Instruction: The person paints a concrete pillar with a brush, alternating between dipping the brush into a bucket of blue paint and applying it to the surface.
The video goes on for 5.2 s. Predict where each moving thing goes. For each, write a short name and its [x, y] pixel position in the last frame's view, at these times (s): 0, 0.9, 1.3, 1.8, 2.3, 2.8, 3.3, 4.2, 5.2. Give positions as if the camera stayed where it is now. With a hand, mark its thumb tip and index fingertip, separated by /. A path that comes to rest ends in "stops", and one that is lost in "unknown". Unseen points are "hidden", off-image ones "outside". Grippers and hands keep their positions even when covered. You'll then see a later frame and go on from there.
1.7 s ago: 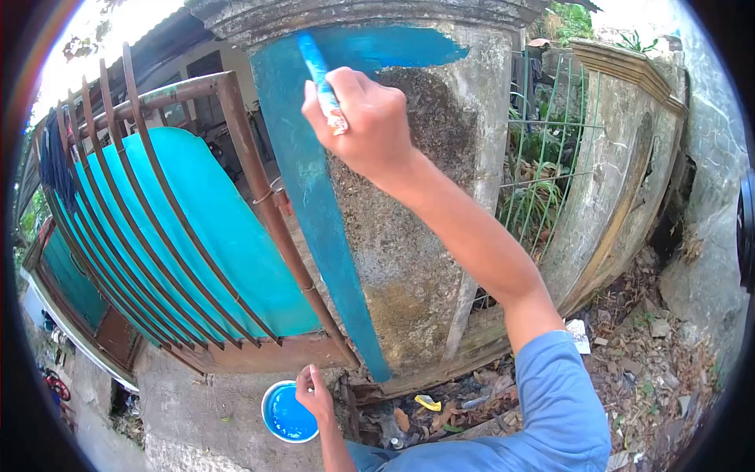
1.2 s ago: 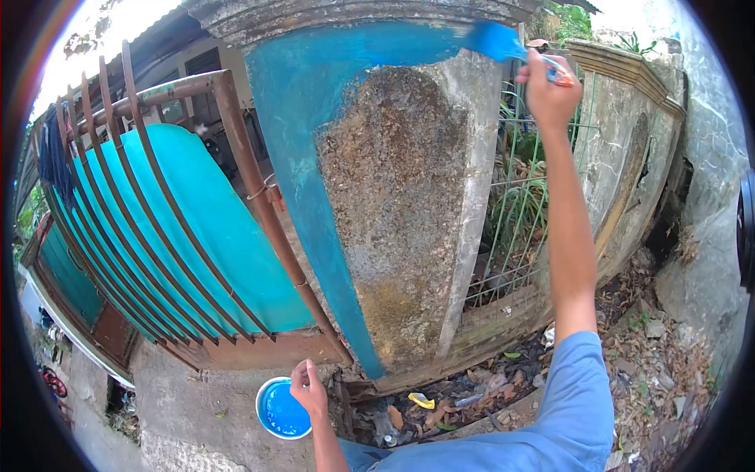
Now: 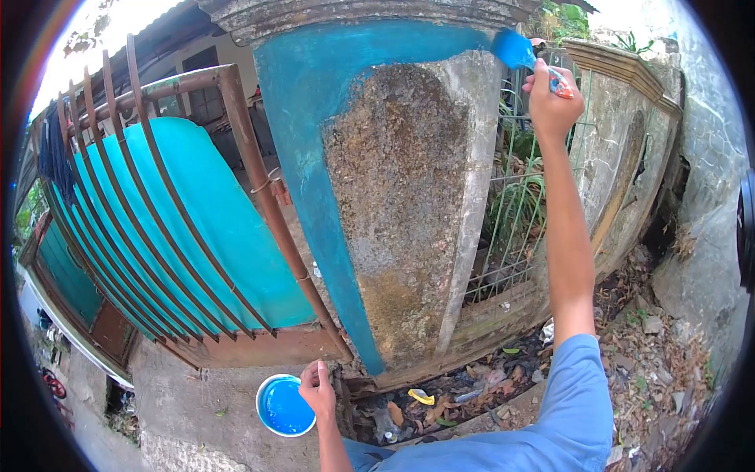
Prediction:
blue paintbrush: [532, 64] [508, 69] [414, 49] [475, 41] [479, 46] [489, 51] [476, 73] [520, 78] [526, 58]
left hand: [321, 365]/[322, 366] [330, 360]/[333, 359] [332, 361]/[337, 358] [333, 358]/[337, 355] [342, 358]/[346, 355] [340, 356]/[342, 352] [352, 358]/[357, 358] [349, 359]/[351, 359] [353, 355]/[357, 353]
right hand: [536, 61]/[533, 69] [507, 67]/[513, 73] [411, 51]/[421, 62] [479, 40]/[483, 49] [475, 45]/[482, 54] [496, 50]/[496, 55] [472, 74]/[480, 80] [522, 80]/[528, 86] [525, 59]/[530, 67]

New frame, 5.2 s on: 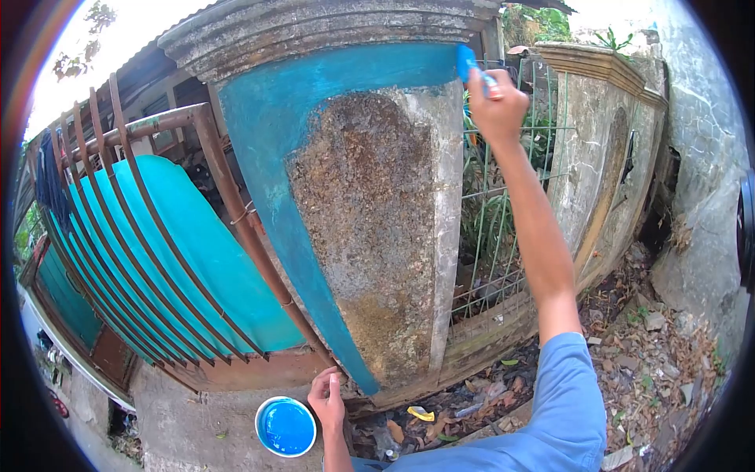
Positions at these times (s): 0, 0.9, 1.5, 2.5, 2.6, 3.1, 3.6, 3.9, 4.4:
blue paintbrush: [477, 71] [502, 98] [441, 114] [446, 109] [448, 110] [403, 106] [443, 135] [425, 270] [286, 417]
left hand: [332, 376]/[336, 374] [344, 373]/[349, 372] [337, 378]/[341, 377] [323, 389]/[323, 386] [322, 389]/[322, 386] [301, 399]/[300, 395] [295, 400]/[297, 397] [279, 404]/[282, 401] [235, 437]/[236, 434]
right hand: [475, 72]/[483, 79] [505, 101]/[511, 106] [452, 124]/[459, 124] [461, 111]/[460, 112] [467, 113]/[466, 113] [469, 109]/[467, 105] [510, 137]/[509, 130] [453, 268]/[446, 266] [291, 398]/[293, 412]

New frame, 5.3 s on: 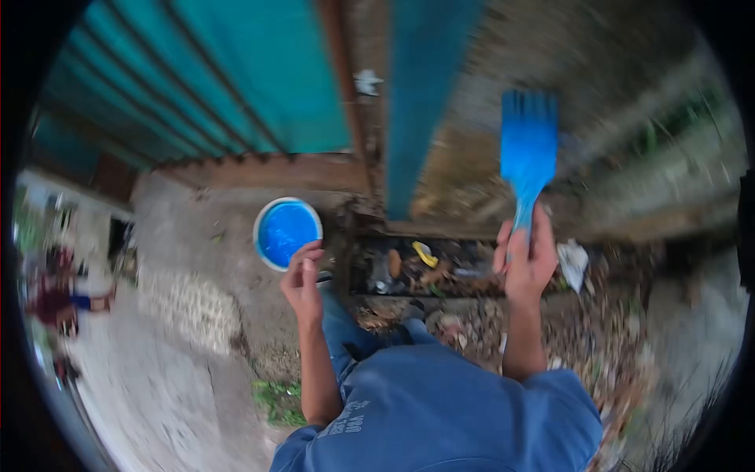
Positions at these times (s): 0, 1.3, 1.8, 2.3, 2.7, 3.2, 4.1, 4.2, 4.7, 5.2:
blue paintbrush: [527, 179] [713, 304] [445, 296] [376, 263] [323, 253] [288, 252] [291, 244] [293, 240] [283, 227] [360, 235]
left hand: [312, 259]/[322, 255] [506, 268]/[509, 268] [381, 293]/[381, 282] [290, 319]/[290, 310] [289, 288]/[292, 287] [283, 291]/[286, 290] [283, 290]/[286, 288] [280, 288]/[284, 286] [263, 278]/[274, 274] [272, 244]/[285, 234]
right hand: [520, 229]/[531, 197] [710, 311]/[704, 316] [464, 305]/[457, 308] [390, 269]/[397, 276] [329, 256]/[336, 258] [294, 253]/[297, 252] [297, 244]/[300, 245] [297, 241]/[303, 241] [293, 233]/[295, 242] [368, 252]/[365, 263]

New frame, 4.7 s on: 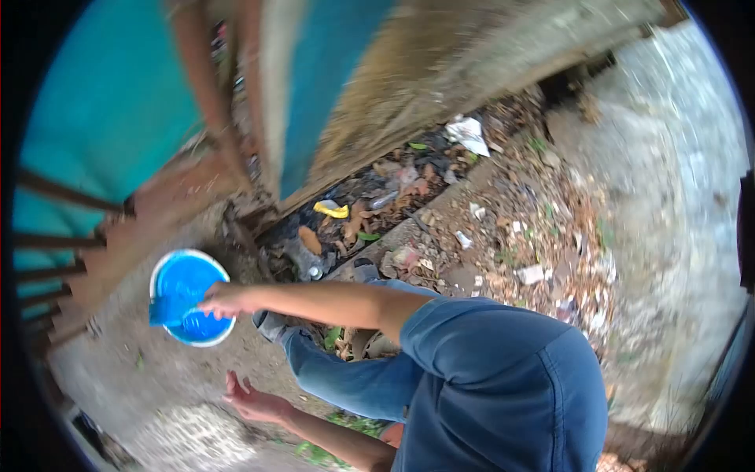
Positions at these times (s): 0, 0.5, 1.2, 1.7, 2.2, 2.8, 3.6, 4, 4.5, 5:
blue paintbrush: [183, 310] [328, 256] [642, 98] hidden hidden hidden hidden hidden hidden hidden
left hand: [223, 397]/[226, 376] [215, 424]/[205, 367] [576, 170]/[557, 165] [580, 187]/[564, 178] [536, 214]/[520, 201] [517, 234]/[501, 215] [540, 215]/[526, 204] [544, 210]/[527, 200] [537, 210]/[521, 200] [545, 199]/[527, 190]
right hand: [198, 308]/[210, 316] [359, 272]/[356, 288] [645, 132]/[638, 127] unknown

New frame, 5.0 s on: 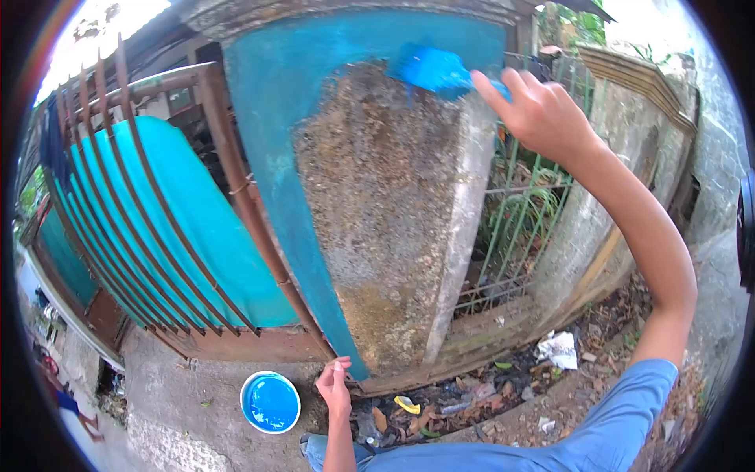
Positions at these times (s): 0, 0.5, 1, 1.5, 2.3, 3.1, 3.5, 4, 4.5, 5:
blue paintbrush: [453, 77] [478, 86] [501, 97] [522, 107] [517, 195] [507, 154] [497, 222] [520, 122] [493, 231] [518, 105]
left hand: [337, 364]/[348, 365] [332, 369]/[336, 365] [324, 374]/[329, 368] [335, 373]/[344, 372] [348, 367]/[358, 369] [353, 367]/[366, 370] [360, 367]/[372, 371] [359, 367]/[371, 371] [361, 369]/[372, 373] [355, 372]/[365, 376]
right hand: [516, 97]/[478, 69] [502, 80]/[498, 63] [530, 112]/[534, 99] [559, 146]/[557, 119] [547, 221]/[537, 197] [535, 190]/[531, 163] [523, 238]/[520, 226] [554, 156]/[545, 130] [525, 247]/[520, 232] [554, 140]/[546, 118]

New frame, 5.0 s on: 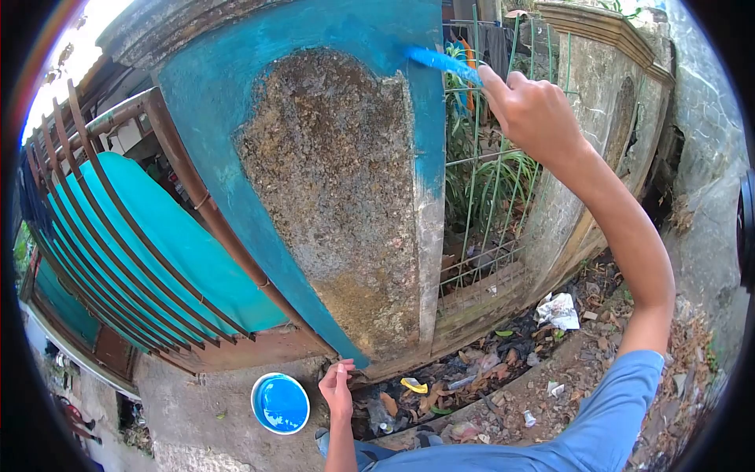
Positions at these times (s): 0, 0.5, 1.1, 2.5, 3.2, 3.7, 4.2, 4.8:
blue paintbrush: [455, 67] [438, 167] [441, 134] [465, 171] [475, 59] [483, 117] [480, 34] [474, 134]
right hand: [502, 98]/[489, 76] [479, 194]/[475, 173] [466, 161]/[473, 161] [499, 190]/[490, 170] [519, 85]/[510, 65] [522, 122]/[527, 118] [524, 65]/[518, 44] [514, 133]/[512, 125]

